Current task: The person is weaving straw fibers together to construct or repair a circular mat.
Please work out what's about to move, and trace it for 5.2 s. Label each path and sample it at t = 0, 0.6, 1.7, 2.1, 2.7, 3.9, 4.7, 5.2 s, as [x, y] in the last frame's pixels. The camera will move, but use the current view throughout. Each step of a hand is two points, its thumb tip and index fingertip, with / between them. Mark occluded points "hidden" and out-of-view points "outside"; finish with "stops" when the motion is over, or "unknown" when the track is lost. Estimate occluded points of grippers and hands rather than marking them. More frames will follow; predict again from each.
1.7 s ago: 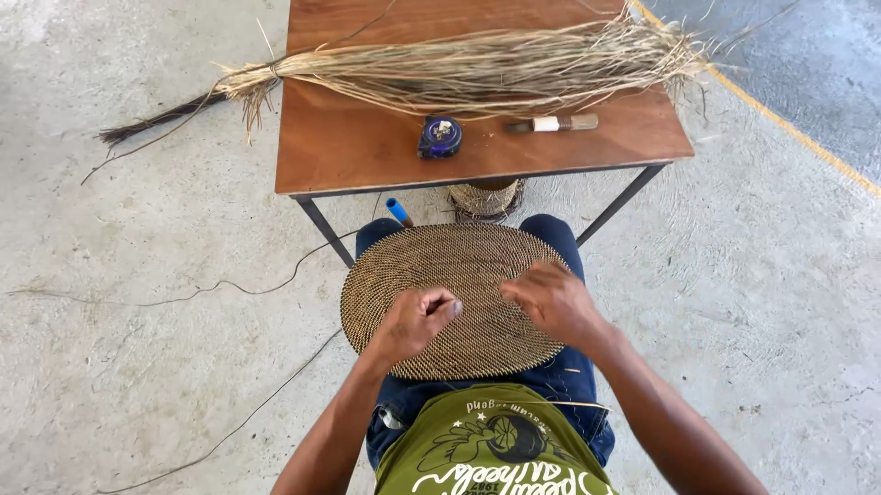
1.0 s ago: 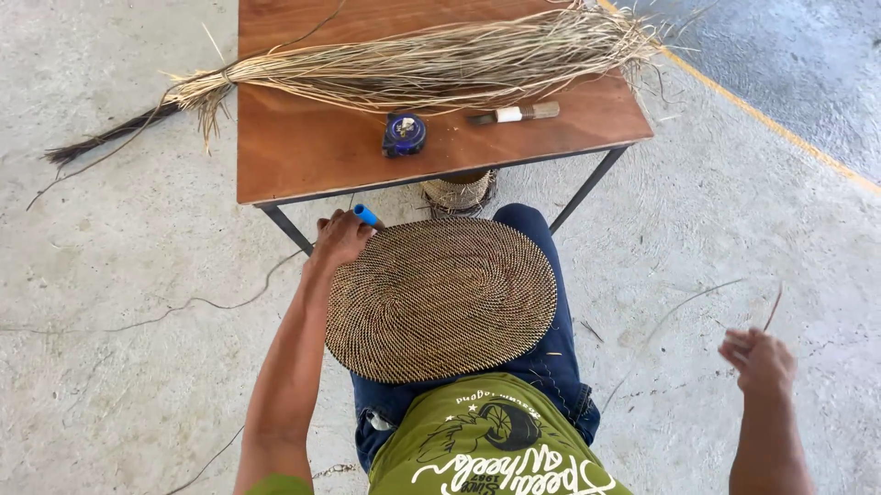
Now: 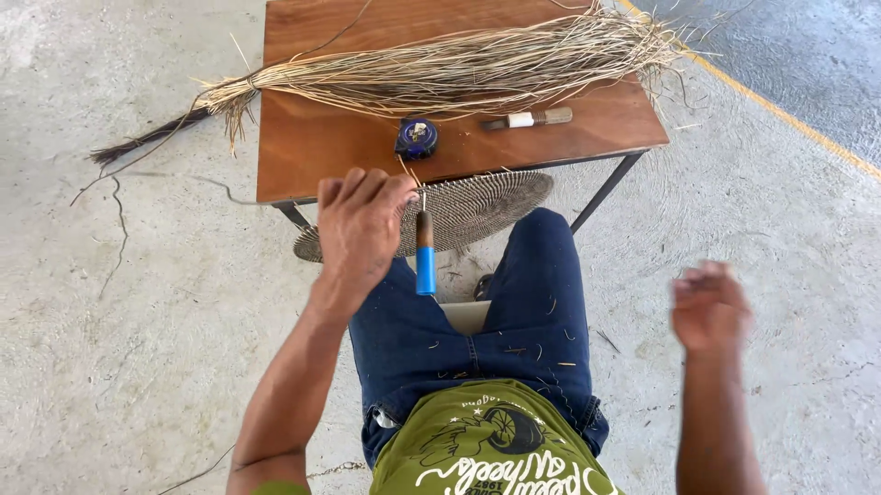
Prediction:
oval woven straw mat: [438, 214] [446, 234] [434, 251] [438, 256] [438, 258] [433, 250] [432, 247] [438, 254]
blue-handled awl: [424, 250] [434, 274] [495, 245] [494, 258] [496, 268] [511, 234] [619, 312] [632, 303]
long pale weaving strand: [407, 169] [462, 180] [483, 174] [479, 184] [478, 191] [465, 180] [503, 252] [478, 345]
left hand: [414, 193]/[413, 186] [431, 220]/[430, 213] [440, 243]/[439, 230] [442, 257]/[443, 241] [444, 263]/[443, 247] [431, 242]/[440, 226] [445, 228]/[440, 219] [442, 245]/[443, 234]
right hand: [723, 270]/[718, 269] [450, 240]/[437, 240] [459, 217]/[459, 216] [458, 227]/[457, 227] [455, 240]/[453, 243] [488, 221]/[525, 166] [600, 295]/[599, 285] [675, 251]/[658, 243]

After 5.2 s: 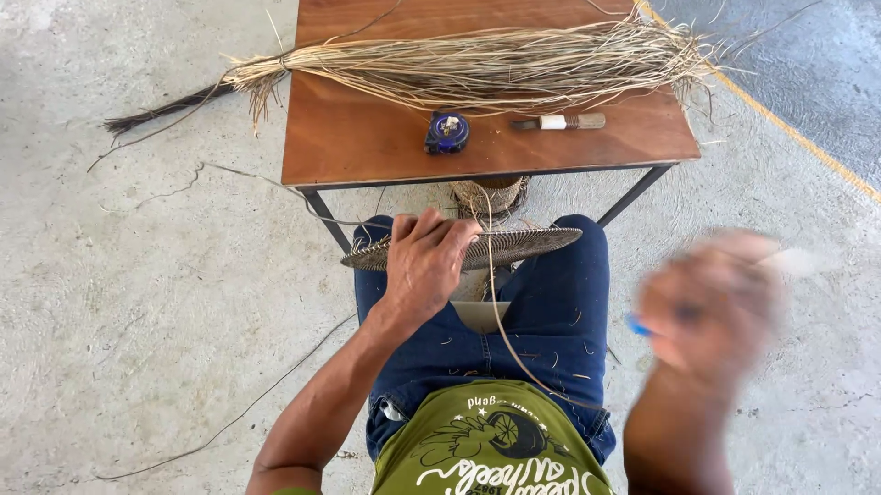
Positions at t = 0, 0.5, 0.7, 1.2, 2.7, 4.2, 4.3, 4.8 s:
oval woven straw mat: [468, 249] [467, 254] [467, 255] [468, 257] [466, 259] [486, 239] stops
blue-handled awl: [674, 316] [538, 236] [536, 234] [525, 241] [529, 245] [498, 273] stops
long pale weaving strand: [507, 344] [550, 325] [558, 315] [539, 326] [534, 337] [583, 224] [600, 244] [584, 231]
left hand: [472, 240]/[475, 229] [458, 256]/[477, 231] [457, 259]/[475, 235] [464, 260]/[471, 245] [467, 268]/[470, 254] [488, 244]/[479, 235] stops
right hand: [723, 268]/[707, 258] [503, 222]/[502, 219] [500, 220]/[498, 222] [490, 235]/[490, 236] [494, 242]/[495, 244] [501, 274]/[499, 256] stops

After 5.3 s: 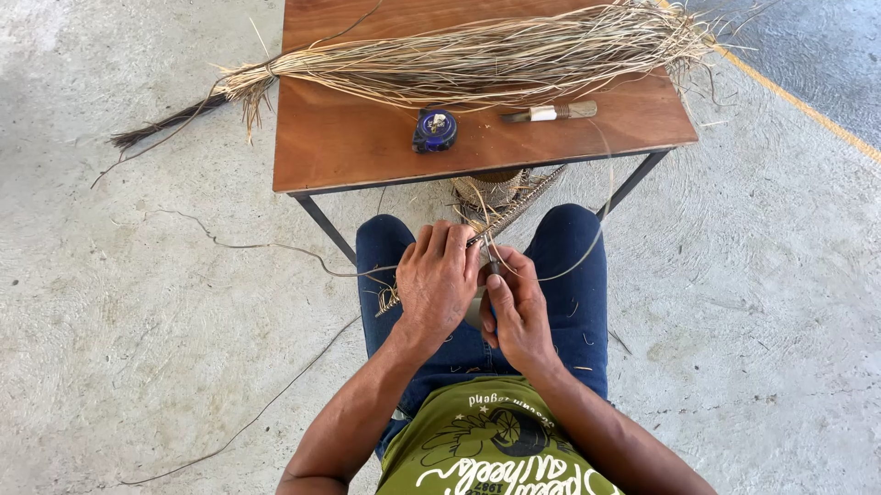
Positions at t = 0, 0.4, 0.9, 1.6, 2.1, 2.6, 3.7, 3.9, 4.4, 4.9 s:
long pale weaving strand: [600, 230] [581, 203] [595, 218] [594, 235] [572, 211] [601, 258] [598, 235] stops

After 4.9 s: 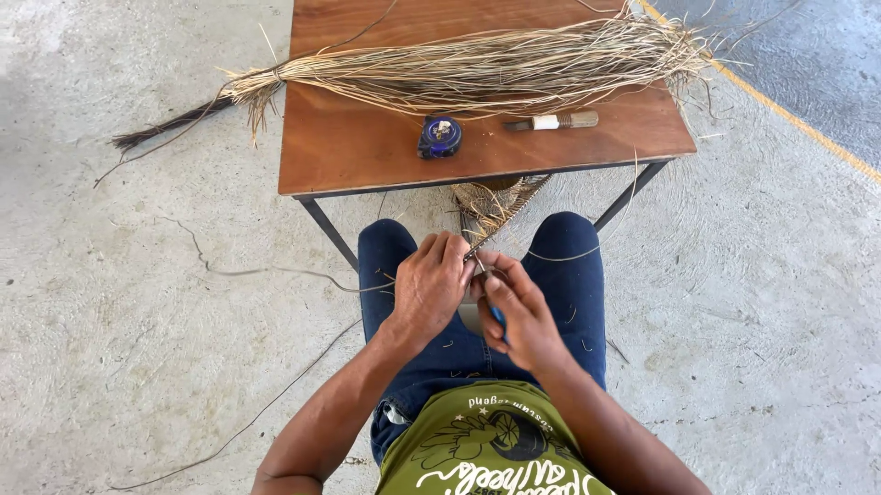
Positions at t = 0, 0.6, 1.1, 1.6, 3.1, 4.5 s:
oval woven straw mat: [472, 247] [469, 248] [467, 248] [472, 247] [465, 281] [460, 258]
blue-handled awl: [490, 293] [483, 286] [481, 284] [487, 287] [508, 315] [566, 297]
long pale weaving strand: [600, 243] [599, 231] [597, 229] [588, 250] [525, 427] [493, 260]
left hand: [474, 259]/[461, 252] [468, 258]/[456, 251] [464, 264]/[455, 252] [465, 269]/[452, 257] [458, 307]/[435, 313] [466, 253]/[473, 232]
right hand: [492, 282]/[479, 257] [486, 294]/[473, 261] [487, 288]/[475, 260] [485, 295]/[474, 269] [483, 302]/[482, 291] [535, 274]/[531, 268]

